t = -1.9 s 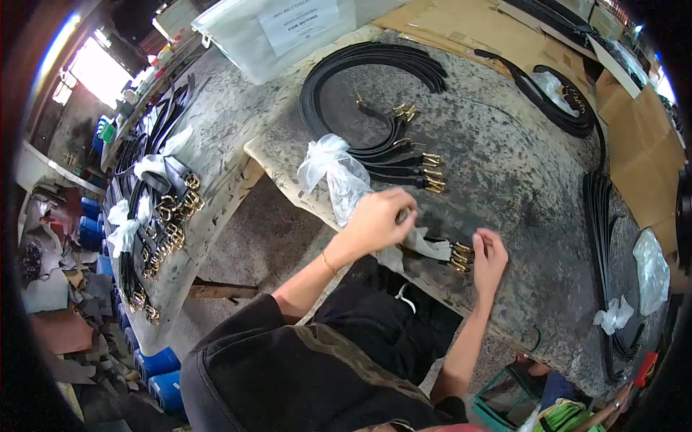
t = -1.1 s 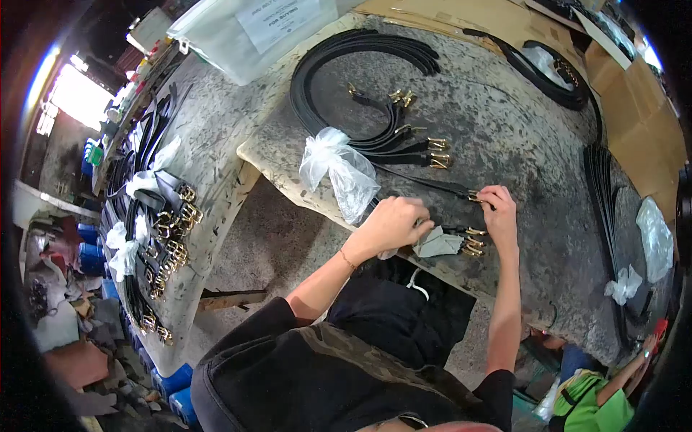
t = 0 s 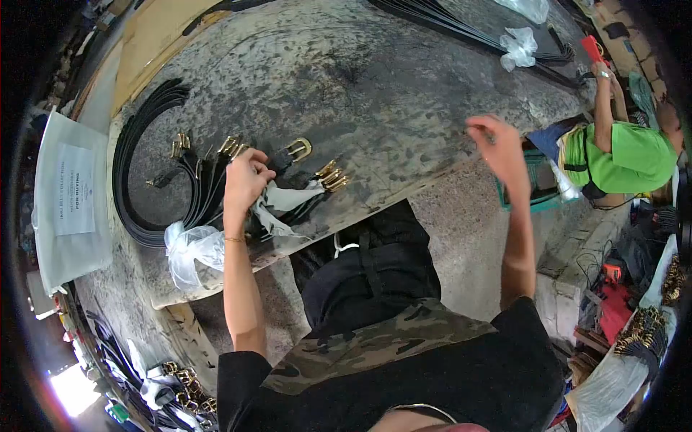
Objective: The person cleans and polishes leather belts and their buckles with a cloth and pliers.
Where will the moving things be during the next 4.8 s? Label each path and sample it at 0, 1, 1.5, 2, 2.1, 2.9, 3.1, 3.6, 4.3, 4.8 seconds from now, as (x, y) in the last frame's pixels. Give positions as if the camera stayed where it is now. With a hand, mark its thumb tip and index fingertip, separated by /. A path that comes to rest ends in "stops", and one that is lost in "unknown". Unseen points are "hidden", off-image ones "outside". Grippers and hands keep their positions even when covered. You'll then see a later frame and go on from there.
grey cloth: (279, 203) (286, 204) (289, 202) (282, 204) (280, 204) (281, 205) (282, 207) (288, 207) (290, 208) (265, 190)
black belt with gold buckle: (275, 165) (222, 209) (216, 209) (211, 200) (212, 198) (214, 195) (212, 191) (218, 189) (220, 191) (262, 157)
curved green incense coil piece with glowing tip: hidden (486, 98) (325, 71) (285, 139) (286, 143) (305, 119) (314, 125) (311, 136) (304, 152) (306, 146)
left hand: (270, 174)/(266, 167) (268, 176)/(265, 164) (269, 164)/(267, 160) (263, 167)/(261, 166) (263, 168)/(260, 166) (268, 169)/(264, 167) (279, 173)/(276, 167) (282, 169)/(279, 167) (281, 171)/(277, 171) (248, 156)/(243, 160)
right hand: (471, 131)/(470, 121) (485, 84)/(483, 76) (337, 78)/(330, 75) (286, 137)/(286, 135) (286, 143)/(286, 140) (304, 118)/(301, 118) (314, 124)/(311, 125) (310, 135)/(310, 134) (306, 151)/(308, 148) (308, 146)/(311, 143)

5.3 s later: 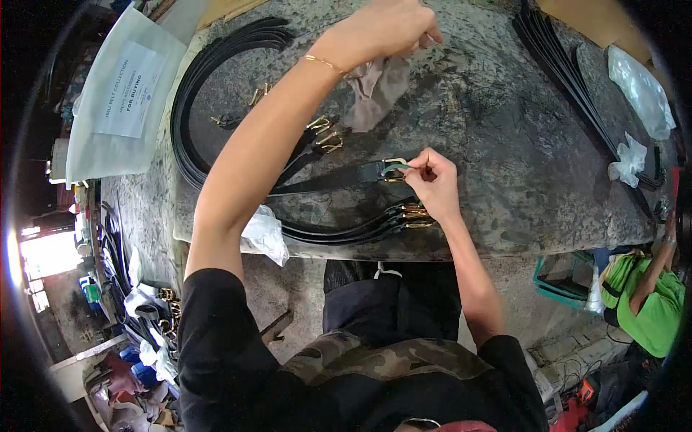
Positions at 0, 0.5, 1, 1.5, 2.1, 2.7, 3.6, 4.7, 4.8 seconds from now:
grey cloth: (376, 91) (322, 90) (296, 186) (299, 192) (299, 192) (294, 193) (295, 192) (298, 160) (307, 159)
black belt with gold buckle: (335, 178) (331, 183) (368, 180) (369, 174) (368, 176) (350, 179) (346, 181) (346, 193) (348, 193)
curved green incense coil piece with glowing tip: (402, 166) (401, 164) (414, 156) (399, 157) (396, 161) (384, 171) (380, 173) (401, 158) (401, 158)
left hand: (426, 43)/(424, 38) (299, 61)/(285, 55) (371, 175)/(362, 169) (365, 174)/(362, 172) (365, 175)/(362, 173) (349, 182)/(346, 178) (346, 180)/(344, 177) (340, 196)/(342, 175) (350, 194)/(347, 167)
right hand: (404, 170)/(414, 173) (406, 167)/(412, 170) (417, 154)/(416, 160) (403, 162)/(407, 164) (400, 164)/(404, 166) (392, 175)/(394, 174) (389, 176)/(390, 173) (407, 156)/(405, 157) (410, 156)/(406, 157)

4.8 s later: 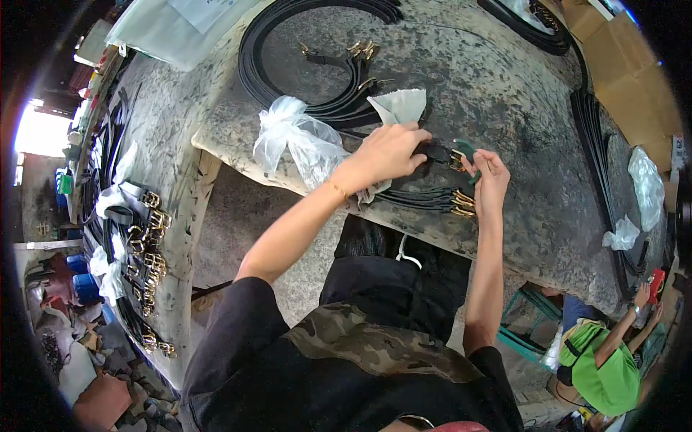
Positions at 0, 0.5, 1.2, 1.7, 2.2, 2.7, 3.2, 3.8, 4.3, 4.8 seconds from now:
grey cloth: (396, 114) (430, 122) (437, 126) (447, 129) (460, 158) (468, 170) (468, 173) (531, 205) (544, 307) (423, 179)
black belt with gold buckle: (435, 153) (368, 139) (364, 142) (376, 144) (386, 160) (394, 153) (400, 152) (470, 182) (470, 182) (444, 160)
curved green incense coil piece with glowing tip: (468, 151) (480, 150) (489, 148) (491, 154) (498, 152) hidden hidden (563, 301) (542, 345) (581, 274)
left hand: (421, 160)/(427, 137) (425, 164)/(430, 146) (424, 174)/(434, 148) (436, 182)/(451, 150) (418, 185)/(442, 186) (411, 177)/(439, 181) (413, 173)/(442, 173) (513, 207)/(531, 197) (547, 309)/(549, 311) (431, 163)/(427, 149)
right hand: (477, 152)/(473, 153) (485, 152)/(479, 151) (495, 151)/(491, 150) (500, 153)/(494, 151) (503, 157)/(498, 155) (562, 280)/(565, 276) (552, 296)/(556, 292) (558, 305)/(558, 304) (542, 350)/(544, 346) (574, 285)/(579, 279)

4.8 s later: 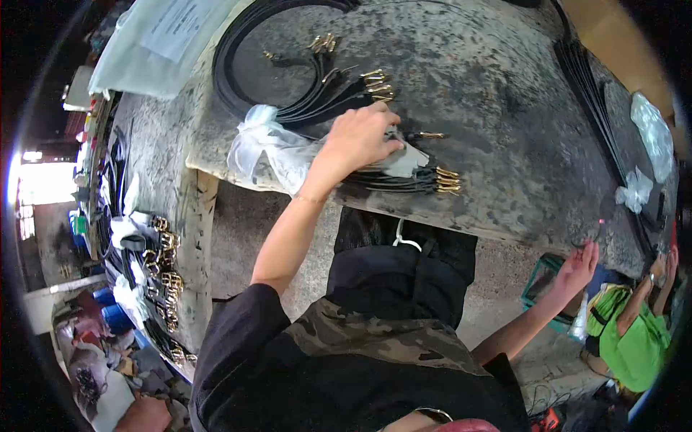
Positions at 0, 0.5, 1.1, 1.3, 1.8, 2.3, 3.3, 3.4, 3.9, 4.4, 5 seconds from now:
grey cloth: (398, 159) (407, 141) (386, 156) (397, 157) (394, 153) (394, 153) (412, 69) (408, 59) (362, 173) stops
black belt with gold buckle: (409, 136) (417, 119) (336, 111) (342, 109) (347, 103) (346, 102) (381, 109) (382, 110) (336, 113) (331, 114) (327, 115)
curved green incense coil piece with glowing tip: (595, 237) (474, 86) (451, 73) (459, 73) (446, 108) (437, 112) (445, 112) (446, 112) (451, 109) (433, 117) (422, 124)
left hand: (403, 142)/(397, 127) (414, 128)/(411, 119) (416, 126)/(415, 105) (424, 122)/(423, 111) (414, 110)/(412, 108) (415, 111)/(412, 110) (456, 40)/(458, 37) (434, 32)/(427, 28) (406, 141)/(409, 128) (398, 128)/(400, 119) (398, 127)/(400, 118)
right hand: (589, 249)/(594, 243) (477, 102)/(476, 95) (450, 83)/(450, 78) (459, 84)/(458, 80) (448, 112)/(457, 116) (443, 116)/(453, 120) (448, 114)/(456, 119) (448, 114)/(457, 119) (452, 109)/(458, 115) (437, 117)/(445, 122) (430, 124)/(437, 128)

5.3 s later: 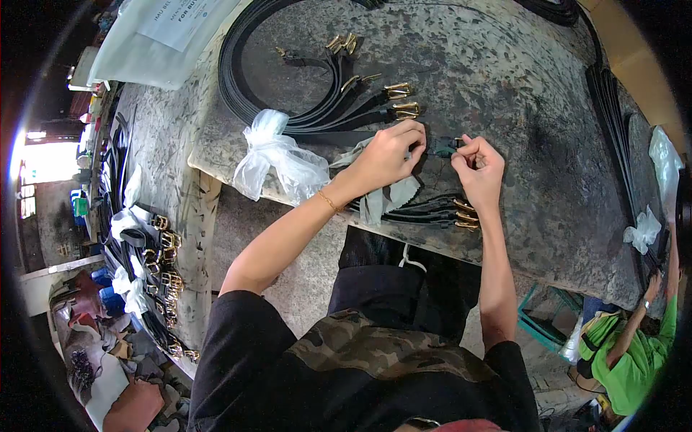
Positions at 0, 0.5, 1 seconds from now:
grey cloth: (383, 198) (432, 158) (403, 185)
black belt with gold buckle: (346, 138) (336, 143) (336, 153)
curved green incense coil piece with glowing tip: (446, 151) (508, 149) (493, 146)
left hand: (421, 151)/(423, 142) (461, 109)/(456, 104) (438, 152)/(441, 137)
right hand: (456, 151)/(463, 157) (510, 149)/(511, 157) (495, 145)/(499, 153)

